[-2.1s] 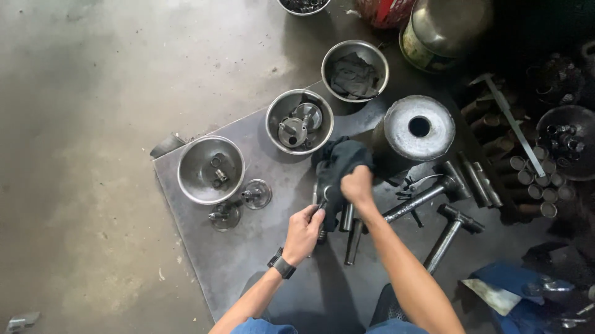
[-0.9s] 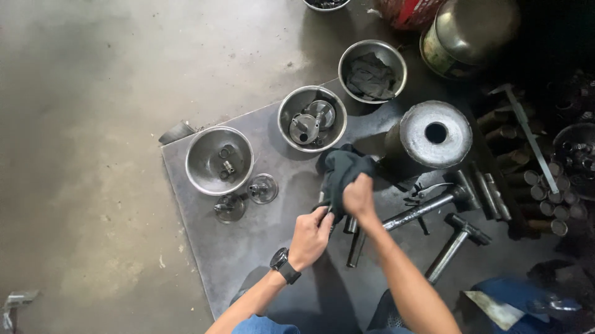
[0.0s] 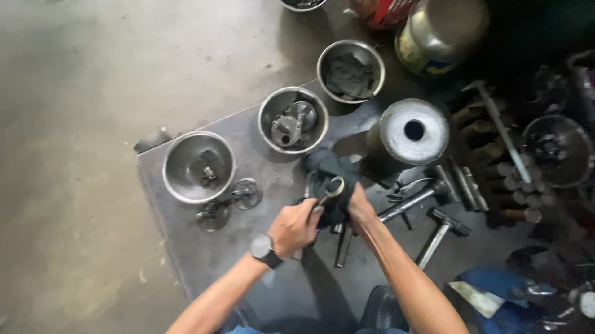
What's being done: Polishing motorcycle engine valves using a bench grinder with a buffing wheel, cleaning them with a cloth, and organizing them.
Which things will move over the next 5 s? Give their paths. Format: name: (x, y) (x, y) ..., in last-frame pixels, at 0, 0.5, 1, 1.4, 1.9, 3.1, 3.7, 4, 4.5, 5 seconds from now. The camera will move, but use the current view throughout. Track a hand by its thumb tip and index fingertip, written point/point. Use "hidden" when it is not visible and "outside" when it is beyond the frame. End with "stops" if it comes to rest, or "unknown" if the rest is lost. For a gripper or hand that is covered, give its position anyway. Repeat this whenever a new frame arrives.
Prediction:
dark green cloth: (327, 181) (319, 192) (326, 200) (334, 192) (330, 192) (282, 199) (329, 167) (284, 182) (351, 109) (350, 77)
steel connecting rod: (324, 198) (305, 194) (291, 172) (290, 209) (261, 182) hidden (263, 207) (257, 187) (278, 211) (334, 146)
left hand: (320, 211)/(317, 203) (302, 207)/(292, 210) (294, 184)/(300, 178) (303, 214)/(303, 206) (272, 189)/(269, 178) (273, 203)/(286, 201) (261, 182)/(265, 170) (267, 177)/(284, 171) (282, 191)/(303, 179) (343, 150)/(344, 134)
right hand: (334, 184)/(330, 187) (324, 193)/(320, 181) (334, 194)/(328, 187) (350, 186)/(339, 181) (347, 185)/(335, 176) (302, 214)/(300, 202) (335, 176)/(344, 154) (279, 185)/(280, 163) (359, 122)/(375, 90) (377, 78)/(396, 58)

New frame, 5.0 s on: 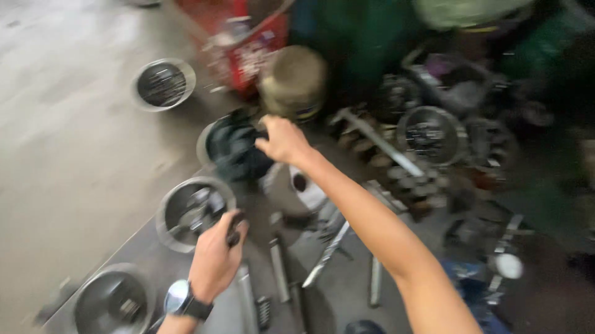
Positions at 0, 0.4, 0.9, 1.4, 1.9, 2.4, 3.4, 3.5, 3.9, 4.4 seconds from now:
steel connecting rod: (234, 230) (315, 179) (306, 196) (282, 213) (254, 232) (211, 308) (274, 189) (271, 190) (276, 198) (287, 189)
clear plastic bag with white label: (468, 95) (468, 95) (438, 108) (396, 126) (335, 152) (187, 268) (459, 79) hidden hidden hidden
left hand: (245, 229)/(240, 214) (309, 189)/(311, 164) (310, 202)/(309, 178) (316, 195)/(314, 166) (269, 218)/(271, 223) (173, 270)/(223, 252) (302, 213)/(308, 186) (300, 215)/(303, 192) (313, 222)/(305, 190) (315, 218)/(311, 189)
right hand: (258, 142)/(266, 119) (453, 113)/(457, 114) (457, 92)/(465, 88) (493, 68)/(495, 67) (360, 132)/(358, 139) (216, 246)/(222, 246) (476, 80)/(476, 75) (482, 76)/(482, 71) (450, 116)/(455, 117) (320, 171)/(321, 170)

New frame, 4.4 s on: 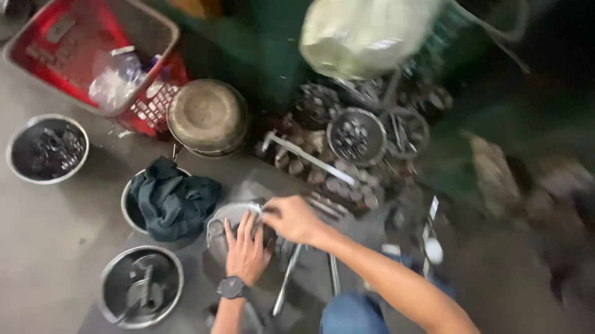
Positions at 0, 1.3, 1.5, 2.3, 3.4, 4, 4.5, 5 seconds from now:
steel connecting rod: (238, 230) outside hidden hidden hidden hidden hidden outside
left hand: (273, 249)/(263, 223) outside unknown
right hand: (267, 212)/(267, 207) outside unknown

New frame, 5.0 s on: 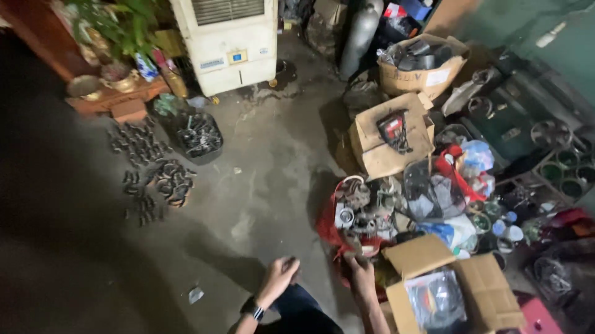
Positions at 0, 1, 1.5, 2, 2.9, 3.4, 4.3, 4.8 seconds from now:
steel connecting rod: (353, 263) (342, 50) outside outside outside hidden hidden hidden
left hand: (299, 264)/(300, 268) (319, 48)/(320, 52) outside/(317, 6) outside outside (333, 17)/(335, 15) (327, 13)/(330, 16) (330, 16)/(331, 18)
right hand: (350, 257)/(345, 257) (342, 45)/(340, 50) outside outside outside (333, 25)/(335, 26) (346, 27)/(350, 26) (332, 19)/(334, 21)

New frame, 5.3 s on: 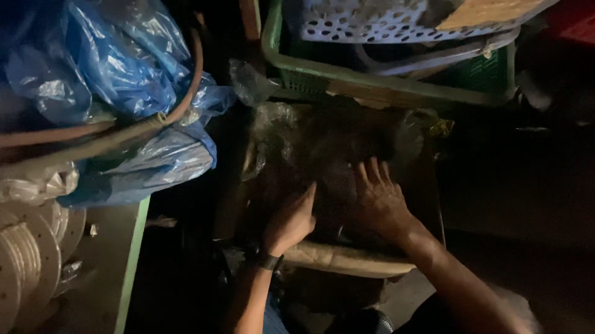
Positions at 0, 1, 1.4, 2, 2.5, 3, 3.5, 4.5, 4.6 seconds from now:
steel connecting rod: hidden hidden hidden hidden hidden (397, 257) (415, 228) hidden hidden
crumpled clear plastic bag: (339, 176) (324, 126) (336, 114) (331, 149) (331, 149) (331, 149) (331, 149) hidden hidden
clear bag of pink and silver parts: hidden (286, 165) (286, 165) (286, 165) (277, 153) (292, 148) (292, 148) (292, 148) (300, 148)
cloudy plastic bag: hidden hidden hidden hidden hidden (274, 207) (288, 187) (313, 177) (267, 153)
left hand: (310, 220)/(311, 184) (263, 170)/(247, 154) (248, 174)/(246, 163) (276, 197)/(261, 165) (269, 153)/(263, 146) (289, 238)/(278, 232) (273, 178)/(283, 173) (266, 195)/(261, 182) (254, 189)/(253, 181)
right hand: (347, 209)/(362, 169) (360, 132)/(361, 118) (373, 145)/(380, 134) (352, 169)/(360, 156) (387, 276)/(375, 265) (400, 268)/(401, 255) (410, 232)/(406, 224) (344, 144)/(332, 145) (367, 146)/(382, 121)

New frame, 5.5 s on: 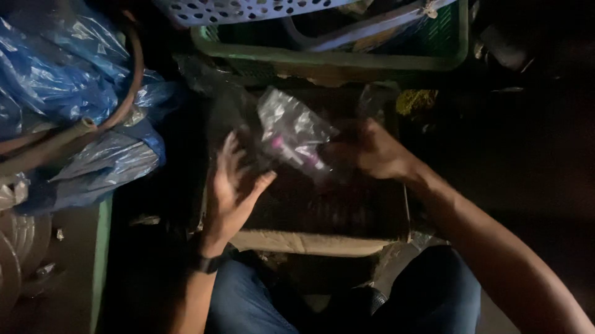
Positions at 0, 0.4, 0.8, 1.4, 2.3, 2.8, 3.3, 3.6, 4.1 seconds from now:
clear bag of pink and silver parts: (297, 135) (296, 148) (269, 155) hidden hidden hidden hidden hidden hidden
left hand: (267, 170)/(245, 133) (269, 149)/(274, 150) (243, 168)/(244, 150) (243, 174)/(221, 144) (222, 180)/(205, 157) (272, 203)/(271, 193) (261, 205)/(262, 185) (282, 198)/(257, 150) (290, 212)/(280, 186)
right hand: (330, 151)/(319, 128) (322, 157)/(318, 145) (354, 159)/(357, 154) (359, 142)/(367, 134) (228, 190)/(254, 180) (380, 129)/(383, 127) (330, 113)/(329, 105) (327, 122)/(329, 120) (322, 196)/(322, 190)

